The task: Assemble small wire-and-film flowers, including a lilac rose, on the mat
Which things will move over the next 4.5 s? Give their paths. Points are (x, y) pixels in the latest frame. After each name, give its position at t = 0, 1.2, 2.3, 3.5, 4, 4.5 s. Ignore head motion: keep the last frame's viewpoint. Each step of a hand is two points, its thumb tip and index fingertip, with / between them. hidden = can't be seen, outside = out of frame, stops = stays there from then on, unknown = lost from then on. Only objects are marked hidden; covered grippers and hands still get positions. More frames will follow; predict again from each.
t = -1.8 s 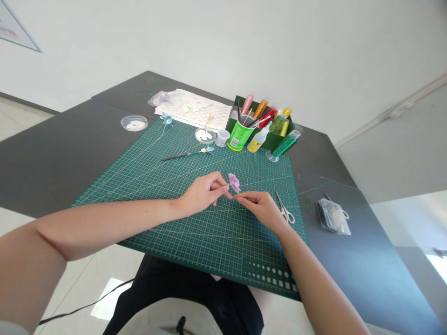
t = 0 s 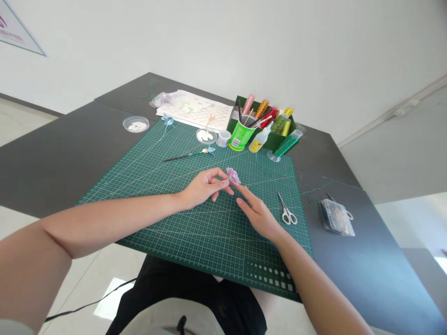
lilac rose on a wire stem: (233, 176) (239, 209) (242, 205) (229, 177) stops
left hand: (230, 182)/(227, 184) (231, 209)/(231, 211) (234, 208)/(233, 210) (228, 182)/(225, 186) stops
right hand: (236, 198)/(228, 182) (243, 204)/(234, 204) (238, 196)/(233, 200) (244, 192)/(242, 195) (246, 193)/(242, 178) (237, 203)/(230, 198)

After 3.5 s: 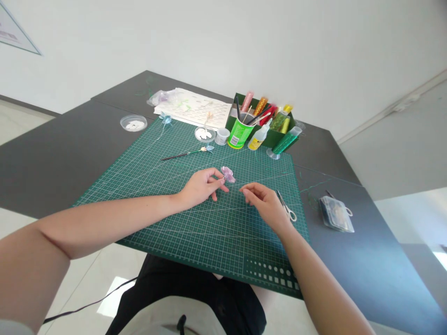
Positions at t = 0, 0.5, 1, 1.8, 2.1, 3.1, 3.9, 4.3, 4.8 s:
lilac rose on a wire stem: (228, 175) (229, 176) (229, 175) (240, 212) (241, 222) (231, 177) stops
left hand: (227, 180)/(224, 184) (228, 181)/(226, 184) (228, 181)/(226, 183) (226, 214)/(230, 218) (229, 223)/(228, 227) (227, 182)/(223, 187) (227, 179)/(225, 182) stops
right hand: (243, 190)/(241, 193) (245, 191)/(241, 176) (236, 201)/(230, 196) (242, 201)/(236, 201) (241, 198)/(234, 196) (236, 203)/(231, 206) (259, 181)/(273, 161) (236, 197)/(233, 179) (241, 197)/(233, 200)

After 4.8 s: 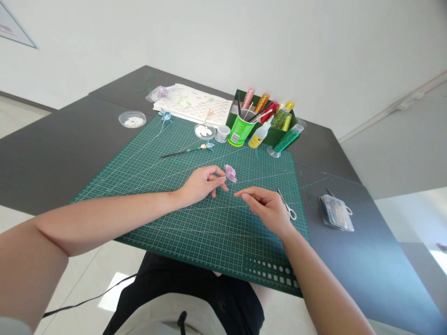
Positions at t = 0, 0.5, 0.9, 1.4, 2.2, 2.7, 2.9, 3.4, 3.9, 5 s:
lilac rose on a wire stem: (230, 174) (236, 189) (241, 217) (244, 216) (232, 176) (228, 171) (228, 170) (226, 169) (228, 170) (244, 226)
left hand: (228, 179)/(226, 181) (230, 194)/(229, 198) (229, 217)/(232, 223) (234, 218)/(233, 221) (227, 182)/(223, 186) (226, 176)/(224, 179) (226, 177)/(224, 180) (225, 176)/(223, 179) (226, 177)/(224, 180) (242, 231)/(231, 230)
right hand: (241, 196)/(233, 198) (245, 201)/(234, 202) (247, 194)/(237, 191) (238, 192)/(231, 192) (236, 198)/(227, 199) (256, 182)/(247, 184) (265, 177)/(259, 184) (278, 175)/(272, 176) (235, 199)/(226, 197) (246, 195)/(231, 200)

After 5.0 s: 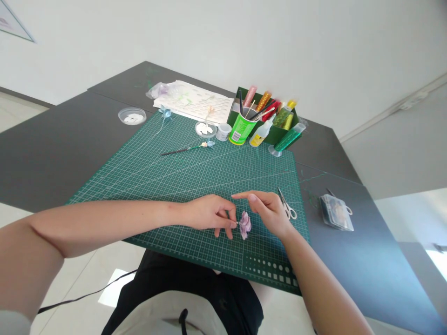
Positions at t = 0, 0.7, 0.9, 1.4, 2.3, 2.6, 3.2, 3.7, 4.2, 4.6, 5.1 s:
lilac rose on a wire stem: (244, 224) (234, 175) (232, 173) (233, 176) (240, 210) (242, 217) (244, 208) (244, 211) (244, 222) (245, 204) (239, 184)
left hand: (242, 229)/(231, 228) (231, 183)/(226, 187) (229, 180)/(225, 184) (229, 181)/(224, 186) (229, 209)/(229, 213) (230, 215)/(229, 217) (234, 206)/(231, 208) (234, 208)/(234, 211) (234, 218)/(233, 219) (235, 204)/(234, 207) (236, 190)/(231, 194)
right hand: (247, 194)/(231, 199) (248, 185)/(233, 204) (248, 188)/(233, 203) (253, 195)/(239, 213) (265, 199)/(241, 199) (256, 195)/(238, 194) (256, 179)/(238, 183) (252, 178)/(233, 192) (273, 173)/(269, 191) (253, 184)/(243, 180) (242, 193)/(239, 195)

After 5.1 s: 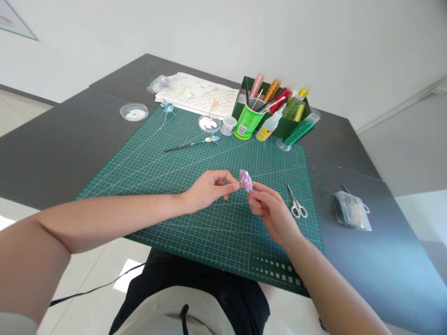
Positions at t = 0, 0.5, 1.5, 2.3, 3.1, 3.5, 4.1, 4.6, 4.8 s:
lilac rose on a wire stem: (245, 181) (240, 172) (253, 214) (254, 207) (255, 217) (251, 189) (249, 188) (250, 193) (253, 187)
left hand: (242, 187)/(237, 191) (236, 178)/(232, 182) (240, 213)/(239, 215) (246, 210)/(244, 211) (246, 217)/(242, 219) (246, 196)/(240, 198) (247, 195)/(241, 198) (248, 204)/(238, 203) (250, 208)/(245, 209)
right hand: (248, 191)/(245, 192) (242, 192)/(237, 199) (251, 187)/(244, 190) (244, 194)/(240, 199) (273, 173)/(270, 180) (245, 197)/(232, 186) (234, 200)/(239, 187) (242, 200)/(245, 202) (248, 194)/(248, 200)

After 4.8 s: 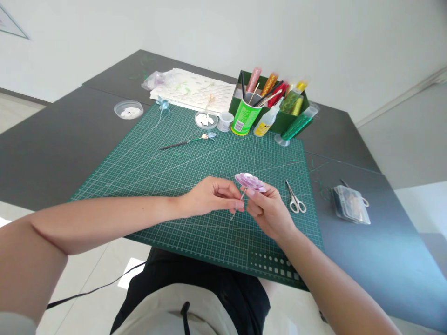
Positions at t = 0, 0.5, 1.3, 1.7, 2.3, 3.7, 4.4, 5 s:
lilac rose on a wire stem: (249, 183) (245, 183) (248, 183) (247, 185) (251, 184) (248, 186) (269, 174) (287, 165)
left hand: (246, 205)/(242, 205) (246, 203)/(245, 197) (243, 195)/(246, 197) (245, 198)/(244, 205) (243, 196)/(246, 200) (245, 197)/(245, 202) (247, 216)/(241, 216) (241, 220)/(241, 224)
right hand: (245, 190)/(245, 196) (242, 190)/(244, 197) (244, 190)/(247, 196) (244, 193)/(246, 200) (245, 191)/(244, 192) (241, 193)/(242, 196) (260, 179)/(258, 180) (277, 169)/(275, 172)

